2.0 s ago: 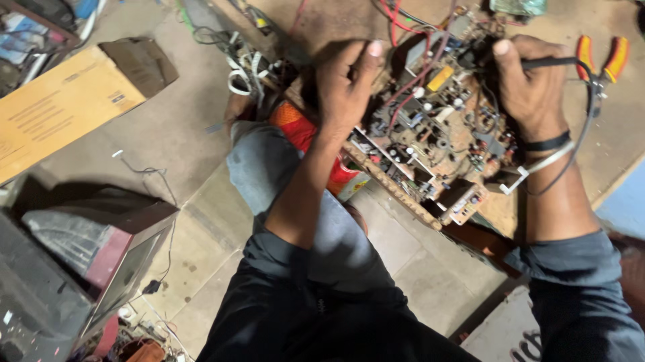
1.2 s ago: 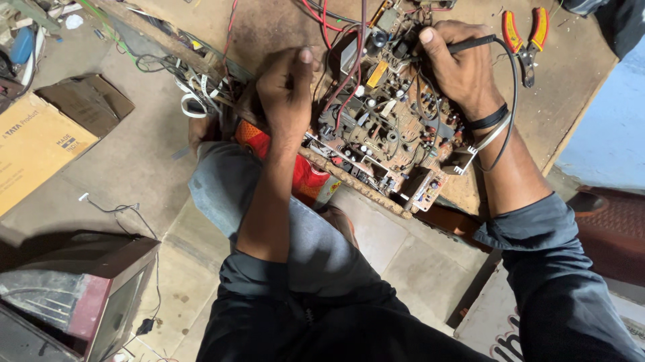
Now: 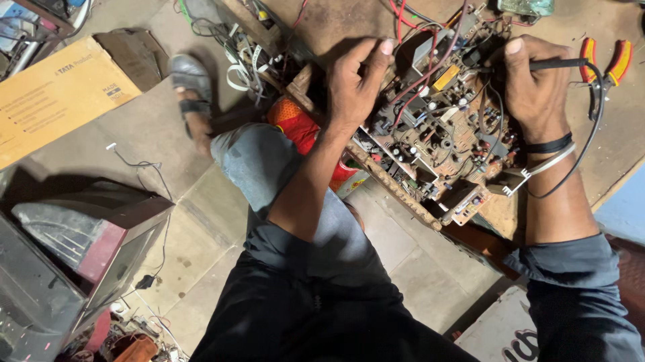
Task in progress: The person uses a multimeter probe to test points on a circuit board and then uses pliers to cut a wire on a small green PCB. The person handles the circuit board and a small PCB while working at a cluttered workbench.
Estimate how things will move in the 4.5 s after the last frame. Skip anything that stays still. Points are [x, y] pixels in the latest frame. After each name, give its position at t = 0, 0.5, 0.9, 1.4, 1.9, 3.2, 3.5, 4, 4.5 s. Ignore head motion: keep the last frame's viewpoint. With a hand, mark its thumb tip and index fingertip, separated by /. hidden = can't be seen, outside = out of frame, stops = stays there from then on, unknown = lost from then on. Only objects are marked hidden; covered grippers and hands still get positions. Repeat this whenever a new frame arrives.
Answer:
left hand: [387, 48]/[391, 42] [380, 42]/[385, 49] [376, 41]/[381, 50] [378, 42]/[381, 58] [378, 41]/[382, 58] [378, 51]/[383, 48] stops
right hand: [515, 44]/[494, 66] [511, 49]/[498, 71] [516, 52]/[498, 74] [510, 51]/[500, 75] [508, 53]/[500, 77] [513, 50]/[499, 70] [506, 52]/[500, 75] [511, 53]/[497, 72] [508, 51]/[502, 79]

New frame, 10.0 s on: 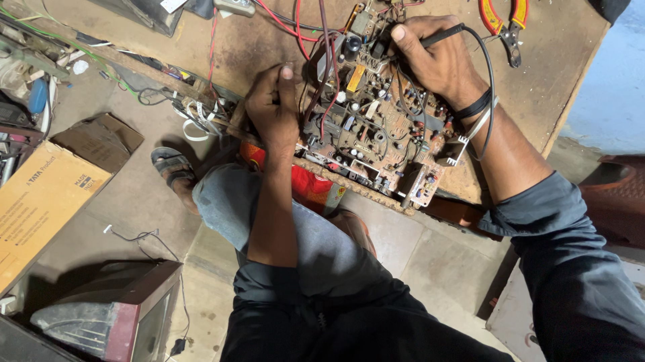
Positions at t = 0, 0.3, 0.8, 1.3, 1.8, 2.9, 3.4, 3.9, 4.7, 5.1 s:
right hand: [395, 31]/[400, 48] [395, 31]/[402, 51] [396, 30]/[404, 45] [395, 31]/[401, 47] [396, 31]/[405, 48] [395, 37]/[404, 60] [396, 34]/[405, 58] [398, 33]/[403, 55] [397, 34]/[397, 54] [394, 30]/[416, 52]

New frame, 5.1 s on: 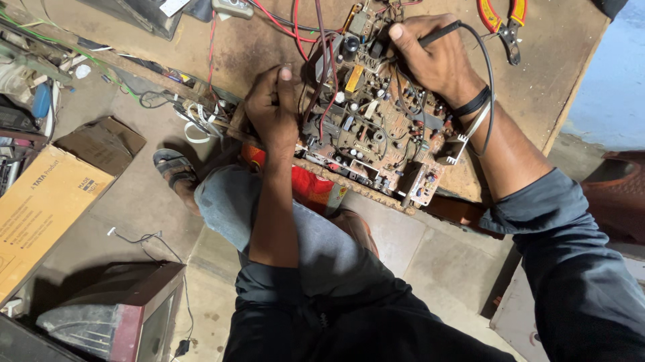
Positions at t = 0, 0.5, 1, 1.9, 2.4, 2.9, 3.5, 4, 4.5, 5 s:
right hand: [391, 29]/[414, 51] [393, 28]/[410, 49] [393, 35]/[416, 60] [406, 35]/[419, 55] [396, 29]/[404, 57] [395, 36]/[417, 60] [390, 40]/[411, 61] [394, 37]/[395, 57] [389, 36]/[401, 57] [390, 34]/[409, 56]

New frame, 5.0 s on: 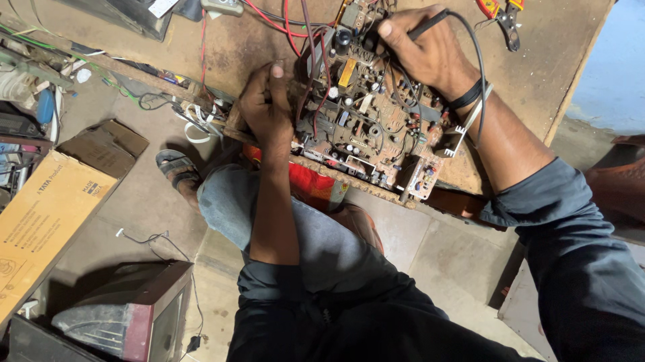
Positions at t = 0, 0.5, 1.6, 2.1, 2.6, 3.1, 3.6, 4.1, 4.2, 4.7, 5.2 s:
black multimeter probe: [415, 32] [415, 33] [418, 27] [417, 29] [417, 30] [410, 43] [414, 38] [435, 18] [434, 20] [425, 25] [420, 27]
right hand: [383, 27]/[405, 49] [381, 27]/[408, 50] [386, 23]/[415, 49] [385, 25]/[413, 51] [384, 25]/[415, 49] [370, 44]/[384, 54] [382, 32]/[385, 48] [417, 6]/[400, 27] [415, 4]/[400, 24] [398, 19]/[397, 46] [388, 21]/[417, 46]

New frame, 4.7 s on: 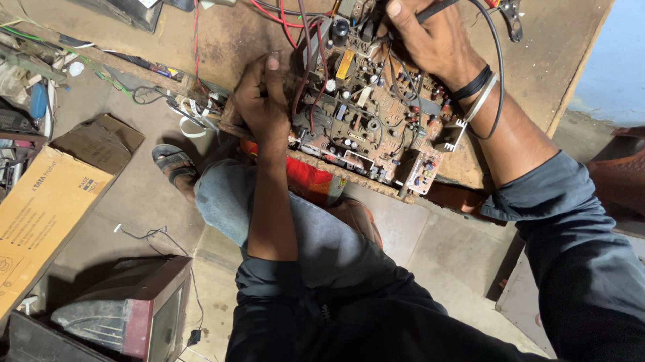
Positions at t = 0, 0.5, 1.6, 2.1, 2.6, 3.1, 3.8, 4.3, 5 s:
black multimeter probe: [424, 14] [420, 16] [428, 13] [433, 12] [396, 5] [395, 5] [394, 5] [379, 13] [397, 5]
right hand: [397, 7]/[396, 36] [387, 10]/[416, 36] [402, 5]/[394, 30] [402, 10]/[406, 18] [380, 22]/[388, 11] [396, 5]/[396, 8] [386, 14]/[380, 11] [389, 9]/[384, 8] [387, 13]/[380, 14]

